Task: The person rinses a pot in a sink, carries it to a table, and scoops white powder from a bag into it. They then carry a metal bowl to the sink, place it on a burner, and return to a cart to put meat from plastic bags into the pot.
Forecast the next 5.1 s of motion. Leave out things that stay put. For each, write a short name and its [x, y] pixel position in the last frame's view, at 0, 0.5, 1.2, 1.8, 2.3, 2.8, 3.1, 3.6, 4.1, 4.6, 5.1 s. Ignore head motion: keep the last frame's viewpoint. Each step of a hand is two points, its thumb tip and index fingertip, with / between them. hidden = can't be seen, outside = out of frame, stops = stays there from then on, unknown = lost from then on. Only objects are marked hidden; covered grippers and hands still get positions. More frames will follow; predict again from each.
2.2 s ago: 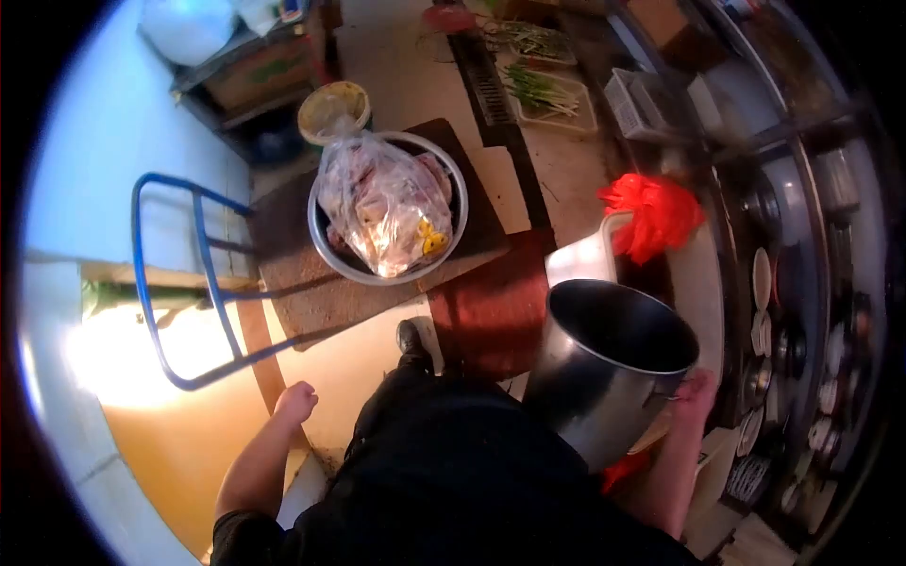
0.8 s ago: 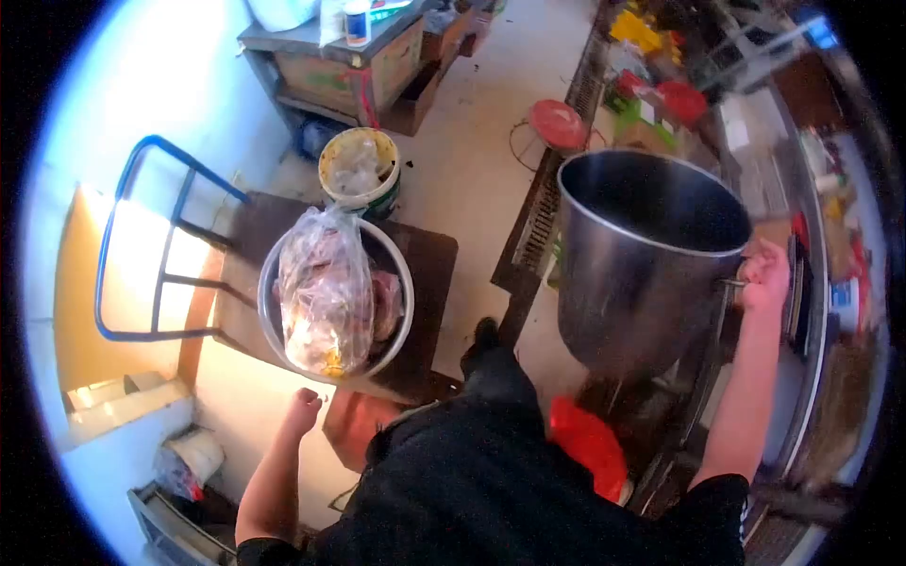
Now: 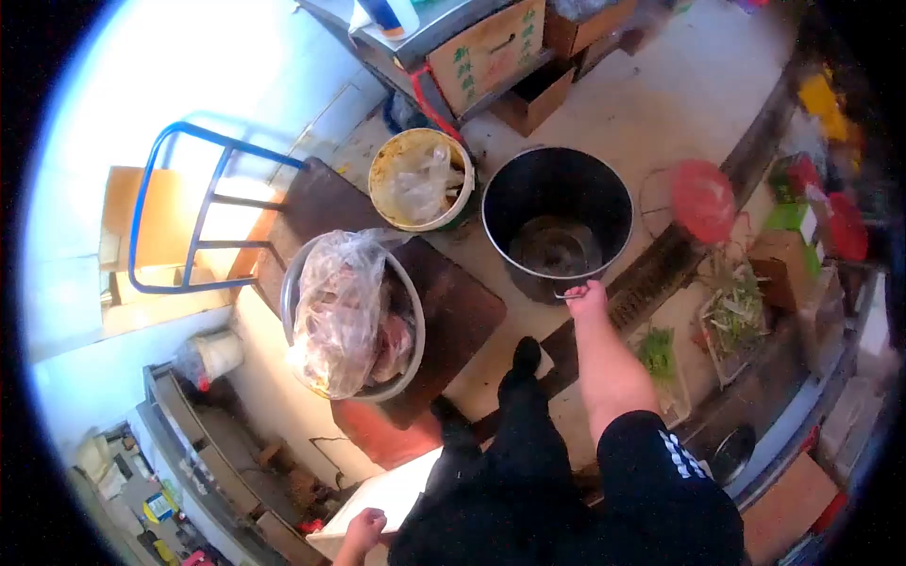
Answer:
tall metal stockpot: [556, 224] [543, 233] stops
left hand: [383, 519]/[379, 517] [402, 512]/[399, 509] [412, 383]/[405, 381] [571, 213]/[557, 220] [617, 82]/[610, 88] [635, 103]/[622, 112] [647, 181]/[638, 192] [605, 175]/[602, 192] [559, 166]/[558, 180] [579, 199]/[580, 210] [641, 125]/[643, 149]
right hand: [589, 280]/[586, 284] [586, 296]/[566, 299] [737, 303]/[725, 305] [788, 124]/[782, 129] [773, 64]/[769, 67] unknown

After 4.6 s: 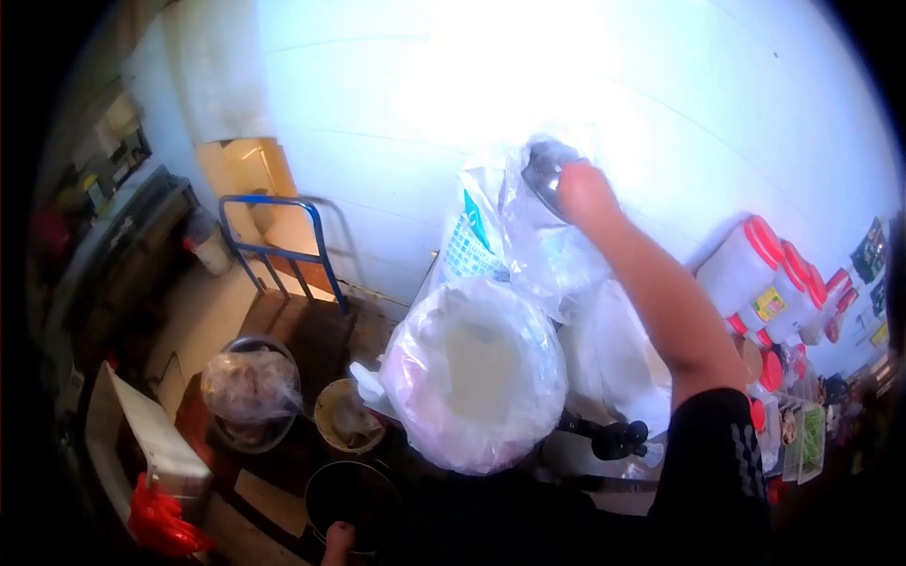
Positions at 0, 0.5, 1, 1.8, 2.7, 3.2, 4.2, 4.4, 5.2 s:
small metal bowl: [549, 173] [538, 174] [538, 191] [559, 182] [697, 364] [720, 475] [367, 542] [354, 538] [284, 521]
left hand: [352, 527]/[350, 529] [384, 553]/[379, 555] [368, 542]/[365, 543] [352, 535]/[350, 534] [455, 470]/[446, 463] [501, 501]/[490, 492] outside outside outside
right hand: [561, 181]/[568, 181] [531, 192]/[534, 197] [528, 199]/[527, 200] [581, 196]/[574, 199] [713, 392]/[703, 384] [722, 484]/[711, 472] [388, 544]/[388, 542] [367, 537]/[373, 535] [307, 529]/[305, 526]

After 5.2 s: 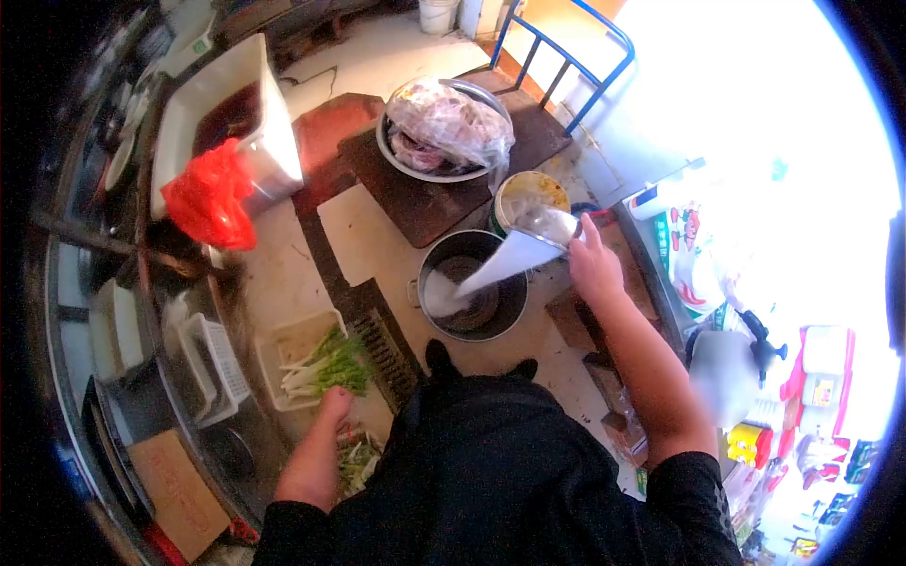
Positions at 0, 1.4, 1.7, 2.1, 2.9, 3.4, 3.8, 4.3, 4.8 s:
small metal bowl: [544, 233] [741, 202] [857, 224] [809, 193] [821, 201] [844, 213] [628, 218] [549, 223] [566, 209]
left hand: [350, 395]/[347, 396] [373, 363]/[367, 363] [395, 339]/[390, 341] [473, 333]/[464, 332] [489, 330]/[480, 330] [443, 337]/[435, 335] [365, 396]/[361, 398] [376, 418]/[371, 426] [372, 388]/[367, 387]
right hand: [577, 255]/[578, 250] [773, 253]/[758, 243] [856, 252]/[850, 250] [809, 202]/[811, 204] [821, 209]/[816, 209] [857, 256]/[850, 246] [664, 240]/[658, 237] [587, 244]/[593, 241] [610, 234]/[617, 236]

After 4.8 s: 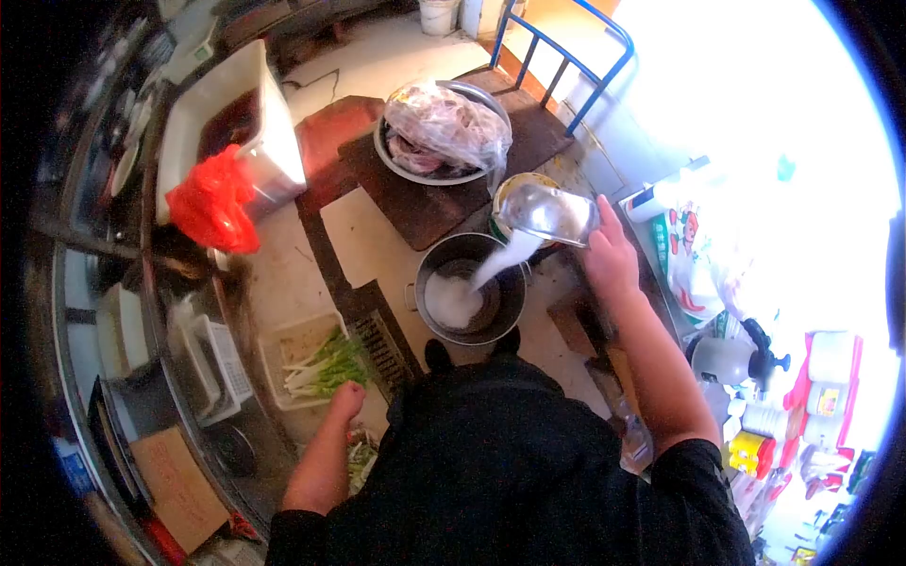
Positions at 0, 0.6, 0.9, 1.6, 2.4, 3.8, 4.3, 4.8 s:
small metal bowl: [548, 215] [575, 205] [648, 174] [828, 209] hidden hidden hidden hidden
left hand: [364, 391]/[359, 390] [391, 383]/[386, 383] [389, 372]/[387, 374] [426, 358]/[423, 357] [481, 297]/[476, 293] [669, 515]/[669, 510] outside outside
right hand: [594, 241]/[601, 243] [614, 232]/[612, 224] [696, 221]/[680, 209] [839, 236]/[833, 239] [597, 508]/[599, 505] outside outside outside

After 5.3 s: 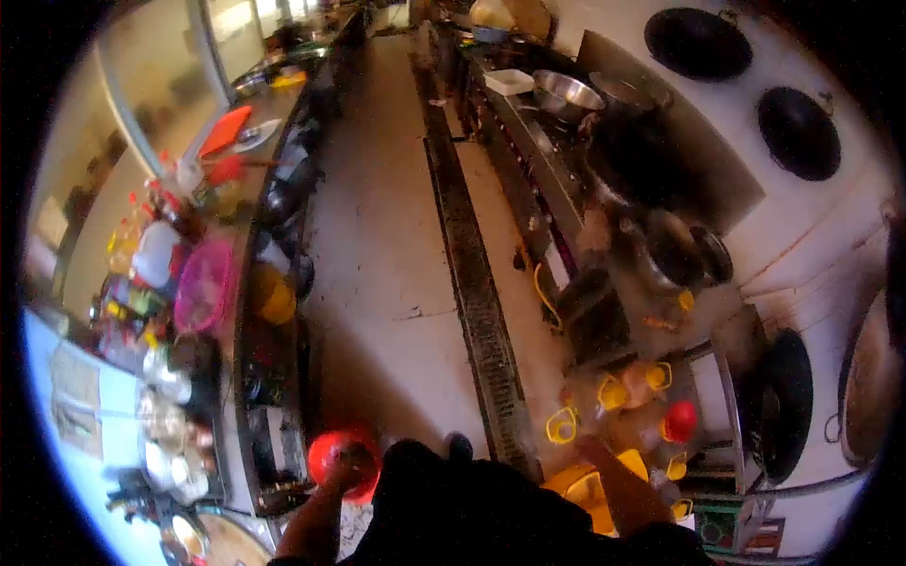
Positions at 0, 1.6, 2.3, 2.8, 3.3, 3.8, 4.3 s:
large steel basin: [568, 95] [560, 91] [559, 99] [484, 265] outside outside hidden
left hand: [357, 458]/[363, 456] [396, 115]/[394, 117] [475, 130]/[477, 134] [486, 212]/[489, 217] [528, 413]/[532, 412] [553, 565]/[556, 559] outside
right hand: [575, 461]/[575, 459] [558, 101]/[559, 106] [503, 116]/[508, 120] [383, 249]/[384, 259] [311, 499]/[308, 502] outside unknown

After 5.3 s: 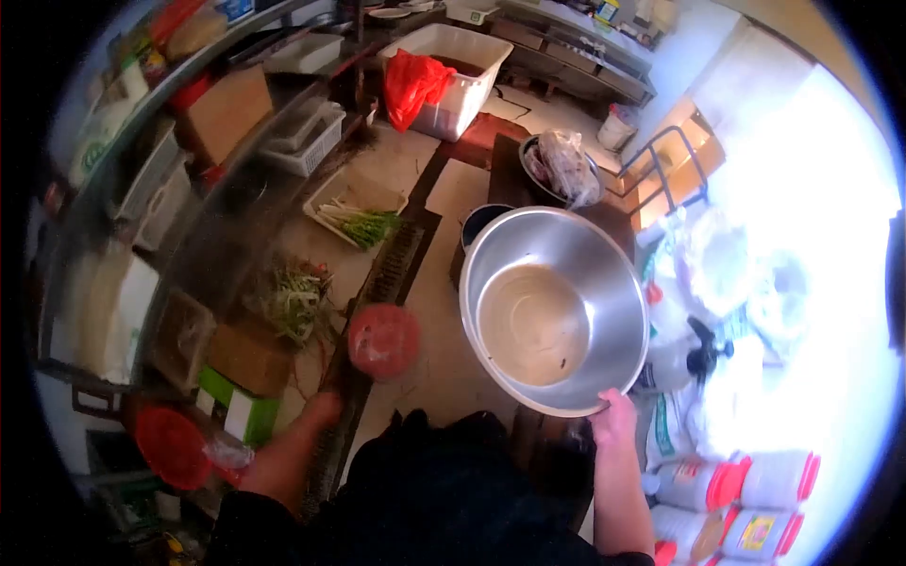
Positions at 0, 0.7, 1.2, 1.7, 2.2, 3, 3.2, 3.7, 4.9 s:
large steel basin: [553, 311] [569, 144] [575, 129] [571, 86] [583, 85] [604, 63] [606, 58] [614, 53] [535, 15]
left hand: [343, 407]/[338, 403] [346, 300]/[339, 307] [385, 101]/[382, 104] [381, 130]/[378, 133] [432, 67]/[429, 69] [499, 59]/[497, 62] [517, 52]/[515, 54] [545, 39]/[543, 41] [520, 39]/[522, 39]
right hand: [602, 393]/[602, 380] [590, 172]/[589, 176] [583, 143]/[583, 148] [580, 95]/[579, 100] [588, 90]/[586, 92] [609, 65]/[610, 69] [612, 61]/[611, 65] [623, 55]/[623, 59] [546, 19]/[544, 21]

